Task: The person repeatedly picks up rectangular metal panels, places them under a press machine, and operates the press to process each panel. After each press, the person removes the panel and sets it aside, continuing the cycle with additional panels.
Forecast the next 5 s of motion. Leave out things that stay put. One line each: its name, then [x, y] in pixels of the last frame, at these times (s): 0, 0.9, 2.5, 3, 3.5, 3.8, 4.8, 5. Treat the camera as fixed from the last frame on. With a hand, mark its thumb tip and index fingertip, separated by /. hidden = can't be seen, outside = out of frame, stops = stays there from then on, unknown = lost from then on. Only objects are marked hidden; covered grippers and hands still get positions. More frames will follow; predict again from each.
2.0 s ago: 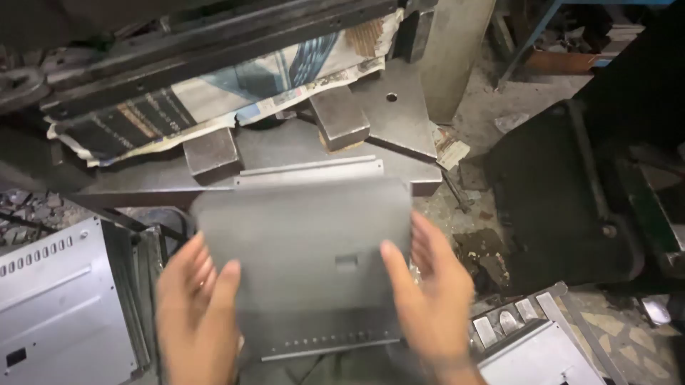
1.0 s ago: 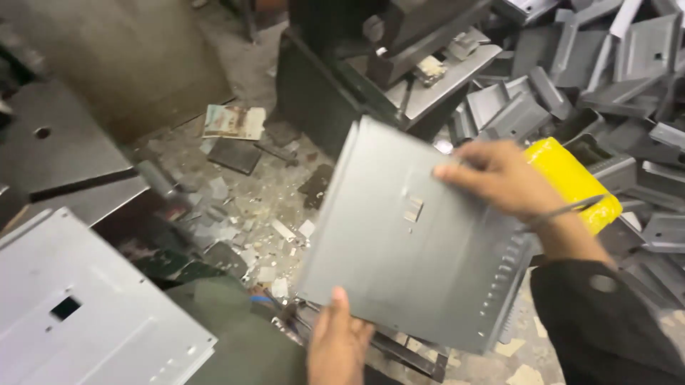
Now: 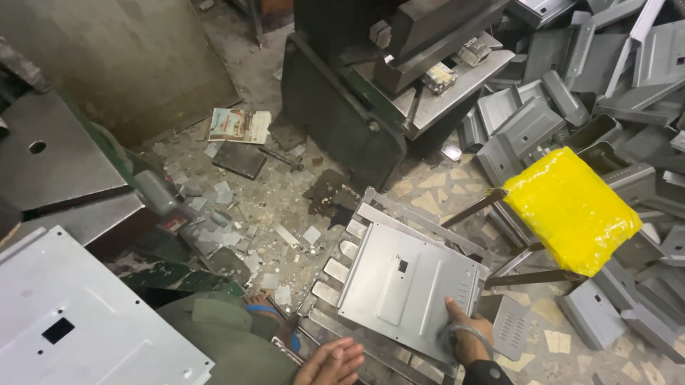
left hand: [336, 352]/[349, 342] outside unknown

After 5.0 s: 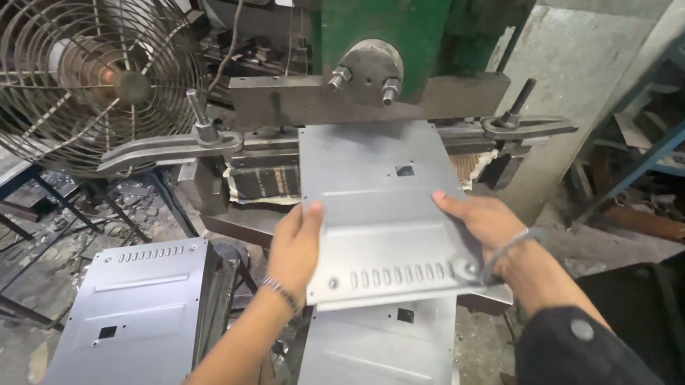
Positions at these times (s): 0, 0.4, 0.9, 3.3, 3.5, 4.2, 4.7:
grey vented metal panel: [383, 214] [391, 211] [392, 213] [373, 338] stops
grey vented metal panel: [133, 318] [133, 318] [133, 318] [131, 376] [300, 269] [380, 216] [384, 217]
left hand: [316, 204]/[320, 210] [329, 199]/[333, 217] [328, 201]/[332, 209] outside [226, 304]/[242, 288] [329, 218]/[341, 218] [330, 217]/[340, 216]

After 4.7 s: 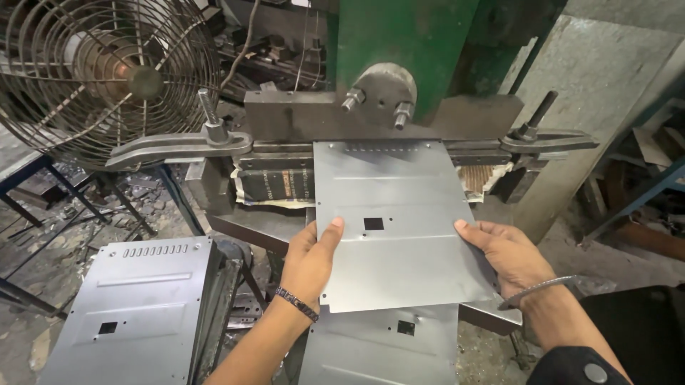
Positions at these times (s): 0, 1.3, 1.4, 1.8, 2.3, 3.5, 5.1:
grey vented metal panel: [396, 225] [383, 230] [386, 222] [388, 219] [396, 221] [379, 332] [375, 345]
left hand: [339, 221]/[348, 220] [322, 226]/[326, 225] [327, 219]/[334, 224] [329, 212]/[335, 216] [328, 212]/[340, 213] [329, 319]/[329, 321] unknown
right hand: [460, 224]/[454, 234] [449, 227]/[433, 233] [448, 214]/[436, 222] [450, 208]/[438, 217] [456, 206]/[442, 215] [439, 348]/[433, 348] [427, 335]/[429, 328]

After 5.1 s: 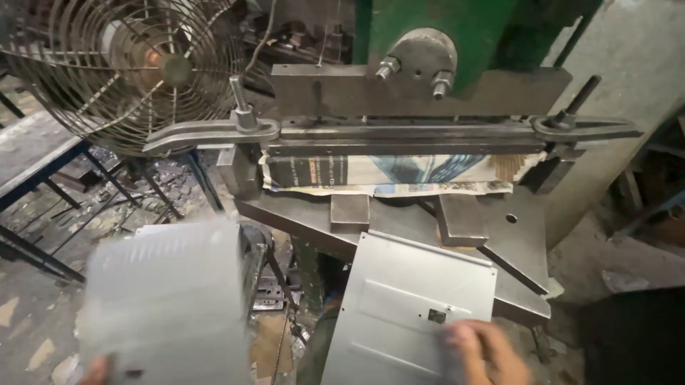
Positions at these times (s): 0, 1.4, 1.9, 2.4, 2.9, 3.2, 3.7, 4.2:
grey vented metal panel: hidden [453, 216] [406, 312] [442, 219] [440, 211] stops
right hand: [464, 331]/[465, 324] [493, 206]/[485, 211] [439, 304]/[435, 258] [487, 200]/[468, 213] [484, 193]/[469, 208] [485, 192]/[472, 209] [486, 189]/[472, 206] [492, 195]/[483, 204]

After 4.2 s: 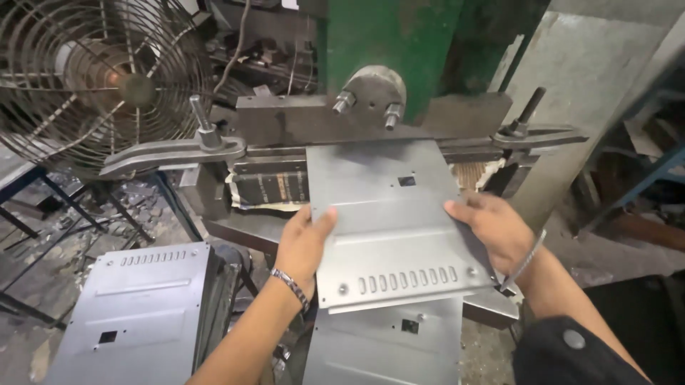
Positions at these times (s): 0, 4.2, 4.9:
grey vented metal panel: [391, 221] [370, 333] [370, 333]
grey vented metal panel: [134, 321] [246, 304] [389, 224]
left hand: [330, 211]/[336, 208] outside [332, 244]/[348, 245]
right hand: [448, 200]/[442, 208] [434, 291]/[409, 290] [449, 215]/[443, 224]

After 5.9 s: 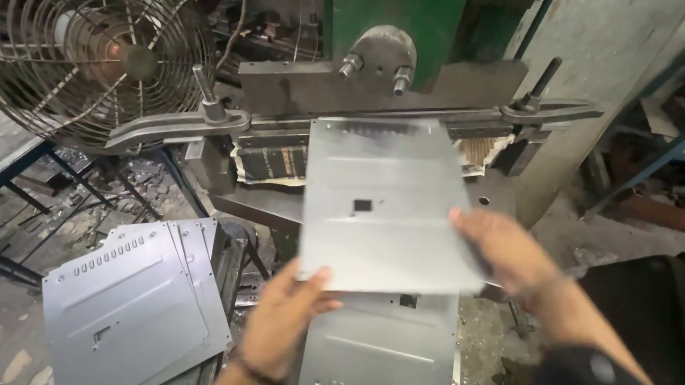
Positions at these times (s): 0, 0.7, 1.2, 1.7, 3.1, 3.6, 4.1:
grey vented metal panel: [385, 206] [341, 267] [399, 189] [399, 192] [377, 304] stops
left hand: [320, 270]/[328, 253] [369, 183]/[369, 131] [330, 169]/[335, 178] [331, 168]/[339, 181] unknown
right hand: [452, 215]/[439, 233] [385, 274]/[381, 264] [445, 157]/[433, 176] [443, 160]/[433, 178] [641, 135]/[648, 137] [604, 159]/[609, 160] [576, 142]/[581, 149]

